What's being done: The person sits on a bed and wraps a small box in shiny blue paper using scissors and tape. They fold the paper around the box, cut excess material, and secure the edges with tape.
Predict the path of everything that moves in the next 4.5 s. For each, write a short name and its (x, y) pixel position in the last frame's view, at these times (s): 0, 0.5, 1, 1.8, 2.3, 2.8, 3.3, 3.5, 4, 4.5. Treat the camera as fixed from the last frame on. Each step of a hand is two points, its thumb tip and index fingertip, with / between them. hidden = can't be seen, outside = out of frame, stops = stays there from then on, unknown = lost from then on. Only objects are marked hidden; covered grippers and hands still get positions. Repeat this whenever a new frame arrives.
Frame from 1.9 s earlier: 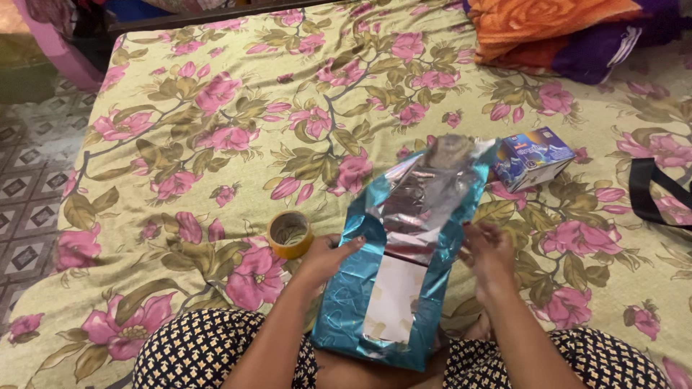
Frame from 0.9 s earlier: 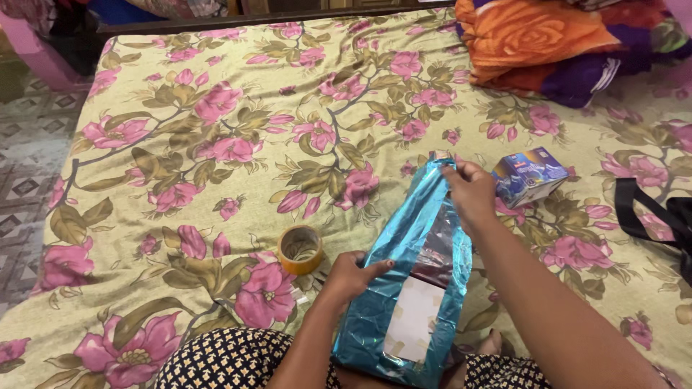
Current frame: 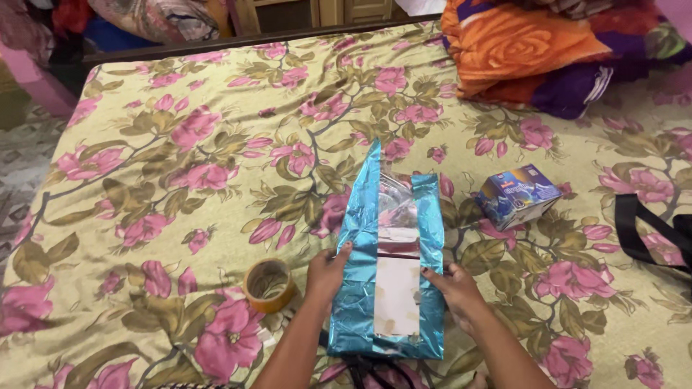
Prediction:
flat box partly wrapped in shiny blue paper: (391, 259) (399, 237) (394, 237) (396, 223) (396, 223) (396, 223) (396, 223) (396, 223) (389, 229) (389, 237)
purple glycerin soap box: (519, 196) (519, 196) (518, 191) (456, 259) (426, 335) (353, 269) (421, 255) (416, 258) (415, 259) (409, 260)
left hand: (349, 247)/(347, 255) (354, 262)/(333, 253) (357, 265)/(339, 260) (361, 278)/(338, 250) outside/(367, 272) (360, 311)/(286, 249) (412, 293)/(373, 220) (403, 300)/(370, 229) (357, 236)/(348, 222) (364, 200)/(357, 202)
right hand: (426, 271)/(428, 268) (437, 250)/(449, 236) (527, 208)/(509, 223) (506, 248)/(473, 253) (463, 271)/(439, 280) (496, 254)/(484, 255) (451, 240)/(444, 242) (430, 251)/(447, 237) (423, 260)/(444, 232) (417, 262)/(440, 233)

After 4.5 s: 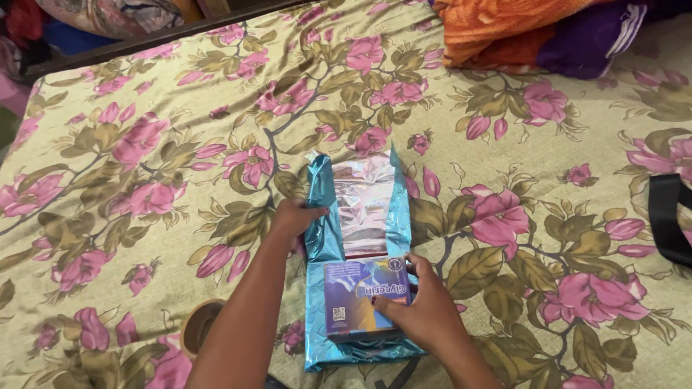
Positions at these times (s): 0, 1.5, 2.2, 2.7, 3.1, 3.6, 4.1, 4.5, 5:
flat box partly wrapped in shiny blue paper: (361, 251) (372, 221) (397, 256) (396, 291) (382, 299) (395, 307) stops
purple glycerin soap box: (365, 297) (383, 265) (349, 272) (340, 276) (317, 293) (304, 293) stops
left hand: (325, 212)/(319, 214) (331, 316)/(323, 299) (326, 321)/(325, 305) (300, 307)/(302, 296) (280, 281)/(278, 261) (394, 274)/(389, 258) (392, 278)/(393, 264) stops
right hand: (375, 299)/(409, 253) (433, 278)/(425, 281) (391, 346)/(398, 346) (527, 262)/(547, 246) (482, 250)/(468, 216) (487, 244)/(480, 224) (493, 224)/(487, 207) (487, 232)/(479, 205) (497, 223)/(492, 219)

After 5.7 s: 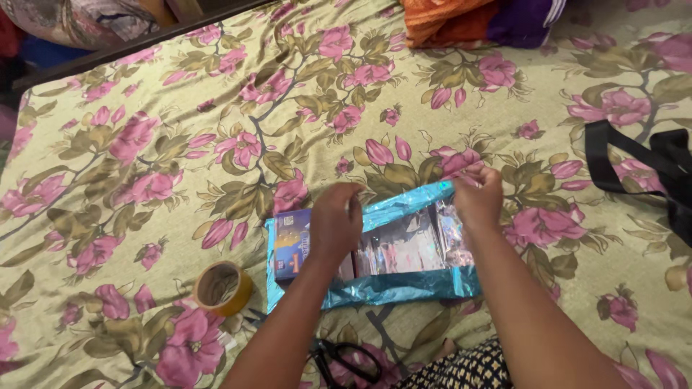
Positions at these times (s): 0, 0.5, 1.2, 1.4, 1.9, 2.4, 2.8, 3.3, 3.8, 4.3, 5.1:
flat box partly wrapped in shiny blue paper: (370, 254) (372, 239) (368, 242) (368, 243) (377, 229) (375, 221) (371, 219) (362, 209) (354, 216) (347, 224) (346, 226)
purple glycerin soap box: (294, 246) (313, 236) (313, 237) (313, 237) (323, 235) (323, 237) (315, 236) (323, 255) (338, 259) stops
left hand: (355, 198)/(360, 188) (318, 276)/(299, 241) (296, 291)/(264, 252) (292, 288)/(262, 256) (306, 291)/(296, 280) (295, 280)/(276, 261) (290, 256)/(269, 227) (288, 282)/(287, 276) (285, 271)/(284, 264) (305, 236)/(305, 237) (303, 223)/(305, 228)
right hand: (456, 181)/(470, 173) (378, 281)/(385, 282) (392, 269)/(396, 270) (382, 277)/(386, 277) (384, 265)/(387, 265) (366, 249)/(383, 249) (365, 252)/(379, 252) (374, 244)/(360, 244) (390, 231)/(392, 238) (387, 233)/(390, 234) (387, 216)/(387, 216)

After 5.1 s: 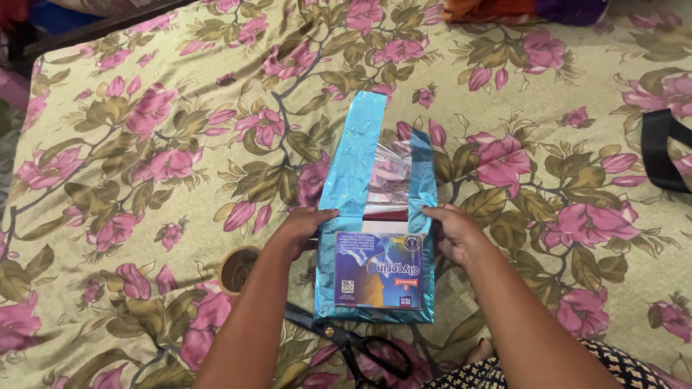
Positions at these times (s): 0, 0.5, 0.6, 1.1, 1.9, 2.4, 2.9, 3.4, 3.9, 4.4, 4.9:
flat box partly wrapped in shiny blue paper: (381, 218) (388, 217) (385, 219) (385, 218) (384, 214) (386, 202) (388, 198) (384, 223) (377, 245) (380, 280) (377, 281)
left hand: (335, 214)/(336, 219) (344, 214)/(344, 217) (344, 214)/(343, 215) (345, 216)/(342, 210) (339, 211)/(338, 200) (335, 198)/(332, 185) (332, 193)/(327, 178) (321, 212)/(320, 204) (297, 241)/(303, 235) (303, 298)/(310, 295) (314, 308)/(316, 306)
right hand: (424, 209)/(423, 209) (432, 197)/(427, 204) (425, 204)/(419, 206) (422, 210)/(425, 209) (427, 204)/(428, 192) (442, 187)/(447, 172) (454, 186)/(462, 157) (464, 202)/(472, 186) (468, 236)/(476, 224) (475, 289)/(471, 281) (465, 295)/(464, 289)

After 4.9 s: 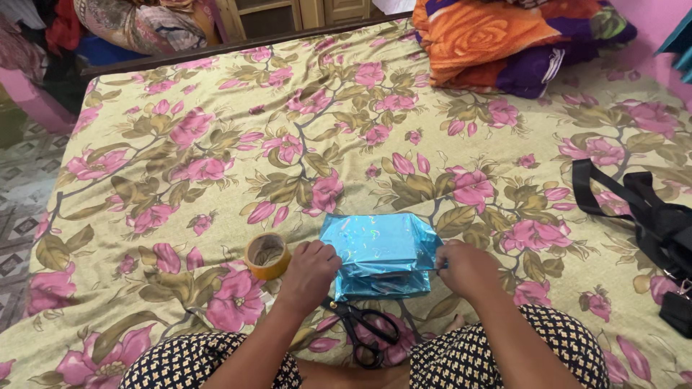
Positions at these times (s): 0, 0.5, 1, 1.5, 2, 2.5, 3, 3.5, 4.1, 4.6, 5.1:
flat box partly wrapped in shiny blue paper: (382, 253) (383, 252) (386, 245) (385, 241) (384, 246) (385, 246) (388, 247) (391, 219) (380, 204) (380, 230) (379, 226)
purple glycerin soap box: hidden hidden hidden hidden hidden hidden hidden (392, 239) (389, 238) (267, 182) (257, 190)
left hand: (332, 271)/(334, 269) (328, 269)/(331, 270) (315, 250)/(319, 249) (362, 266)/(370, 250) (360, 271)/(368, 265) (358, 273)/(364, 268) (362, 275)/(370, 269) (377, 276)/(371, 246) (376, 261)/(371, 199) (270, 203)/(229, 177) (259, 209)/(209, 190)
right hand: (442, 273)/(441, 268) (453, 268)/(448, 267) (453, 236)/(456, 220) (398, 272)/(394, 249) (405, 267)/(402, 259) (404, 269)/(403, 261) (406, 267)/(405, 259) (432, 199)/(437, 183) (427, 234)/(434, 222) (414, 261)/(419, 251) (411, 254)/(421, 245)

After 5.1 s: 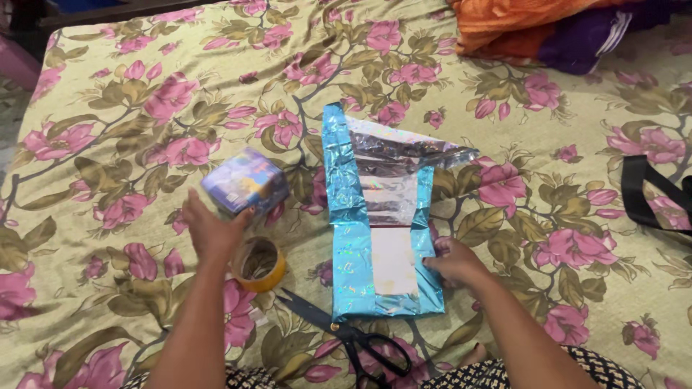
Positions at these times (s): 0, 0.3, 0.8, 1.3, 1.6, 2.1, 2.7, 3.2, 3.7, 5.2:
flat box partly wrapped in shiny blue paper: (387, 225) (383, 226) (376, 219) (385, 214) (410, 206) (393, 230) (386, 233) (387, 231) (383, 233) (382, 237)
left hand: (248, 209)/(186, 187) (331, 250)/(318, 237) (375, 297)/(358, 296) (370, 287)/(345, 281) (347, 257)/(343, 254) (369, 274)/(378, 279) (357, 272)/(358, 274) (355, 272)/(356, 275) (345, 269)/(348, 273) (385, 313)/(380, 306)
right hand: (423, 261)/(433, 247) (419, 263)/(430, 253) (398, 271)/(405, 273) (410, 247)/(401, 250) (424, 240)/(417, 241) (393, 257)/(387, 258) (437, 244)/(435, 243) (507, 233)/(508, 234) (533, 232)/(533, 239) (519, 268)/(525, 270)

